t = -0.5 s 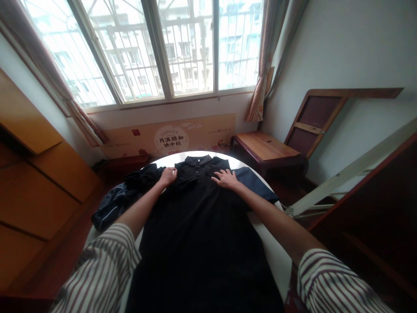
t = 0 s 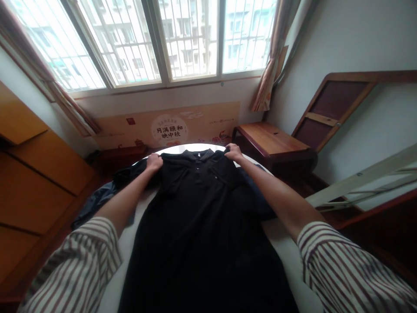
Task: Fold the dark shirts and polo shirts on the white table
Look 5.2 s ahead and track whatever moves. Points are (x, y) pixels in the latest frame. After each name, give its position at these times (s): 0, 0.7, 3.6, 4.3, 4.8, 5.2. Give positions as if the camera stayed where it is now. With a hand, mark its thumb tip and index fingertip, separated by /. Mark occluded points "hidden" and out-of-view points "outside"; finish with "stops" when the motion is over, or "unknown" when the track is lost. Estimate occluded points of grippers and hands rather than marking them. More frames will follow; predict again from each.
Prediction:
plain black polo shirt: (202, 217) (200, 245) (196, 264) (195, 199) stops
left hand: (162, 160)/(162, 159) outside (62, 240)/(79, 218) (151, 162)/(150, 163) (147, 242)/(158, 230) (142, 232)/(160, 223)
right hand: (227, 155)/(227, 149) outside/(268, 312) (331, 206)/(312, 192) (233, 155)/(236, 156) (251, 224)/(239, 209) (251, 221)/(235, 216)

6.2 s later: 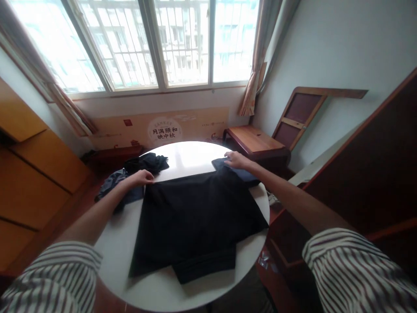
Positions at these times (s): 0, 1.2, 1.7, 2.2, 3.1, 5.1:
plain black polo shirt: (197, 221) (202, 223) (195, 212) (193, 216) (195, 218) (217, 211)
right hand: (223, 162)/(223, 161) (245, 195)/(246, 186) (229, 166)/(230, 166) unknown

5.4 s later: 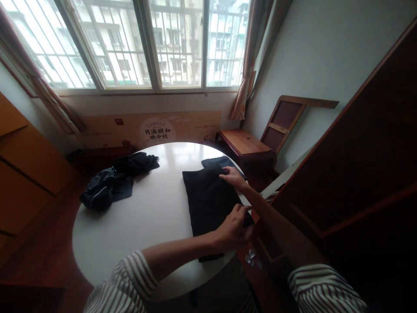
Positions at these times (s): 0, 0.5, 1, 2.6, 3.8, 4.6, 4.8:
plain black polo shirt: (212, 204) (213, 208) (175, 203) (181, 205) (177, 208) (178, 219) (180, 221)
left hand: (250, 227)/(253, 207) (193, 185)/(185, 179) unknown
right hand: (219, 176)/(220, 173) (223, 199)/(223, 190) (188, 198)/(192, 195) (182, 171)/(189, 169) (197, 186)/(193, 183) (210, 225)/(200, 230) (203, 216)/(193, 218)

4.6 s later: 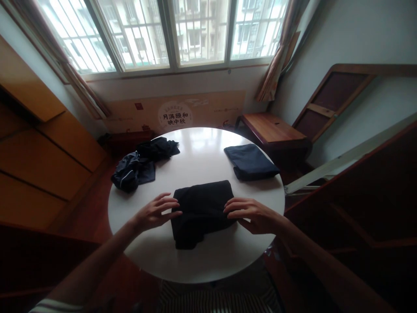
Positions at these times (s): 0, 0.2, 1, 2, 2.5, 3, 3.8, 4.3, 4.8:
plain black polo shirt: (203, 210) (204, 212) (207, 216) (204, 198) (208, 198) (208, 196) (263, 161) (257, 159) (256, 155)
left hand: (173, 213)/(182, 213) (176, 217)/(187, 217) (186, 206)/(184, 198) (196, 192)/(197, 180) (206, 178)/(206, 174) (214, 182)/(211, 176) (245, 147)/(236, 144) (259, 169)/(254, 162) (229, 177)/(232, 172)
right hand: (238, 221)/(227, 224) (231, 211)/(219, 211) (218, 192)/(213, 184) (207, 192)/(203, 179) (224, 186)/(226, 176) (227, 184)/(231, 181) (266, 153)/(267, 154) (236, 149)/(235, 145) (225, 150)/(225, 147)

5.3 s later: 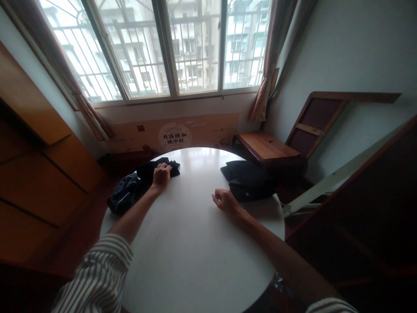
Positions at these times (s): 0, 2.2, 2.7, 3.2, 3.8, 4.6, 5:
black polo shirt with white sleeve stripes: (155, 170) (174, 189) (169, 190) (196, 243) (194, 245) (195, 189) (195, 190)
left hand: (180, 166)/(176, 161) (120, 167)/(131, 169) unknown
right hand: (212, 195)/(216, 201) (222, 186)/(218, 185) (246, 162)/(245, 164) (255, 182)/(254, 183) (187, 177)/(187, 173) (222, 199)/(228, 197) (254, 226)/(239, 218)

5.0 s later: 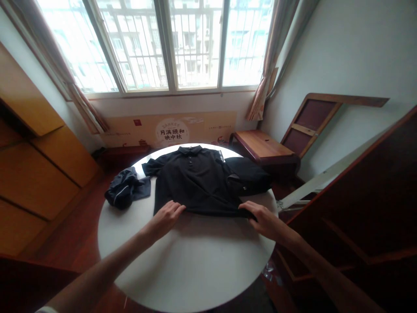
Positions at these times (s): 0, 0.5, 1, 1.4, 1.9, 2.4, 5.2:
black polo shirt with white sleeve stripes: (194, 183) (192, 188) (197, 195) (195, 215) (196, 209) (200, 209) (200, 205)
left hand: (175, 213)/(187, 211) (191, 231)/(192, 218) (161, 236)/(174, 232) (180, 205)/(182, 209) (150, 166)/(139, 161) (169, 162)/(169, 158) (187, 166)/(184, 161)
right hand: (250, 218)/(236, 211) (235, 199)/(236, 209) (250, 212)/(261, 221) (209, 214)/(214, 216) (161, 247)/(153, 224) (160, 254)/(151, 230) (211, 146)/(210, 144)

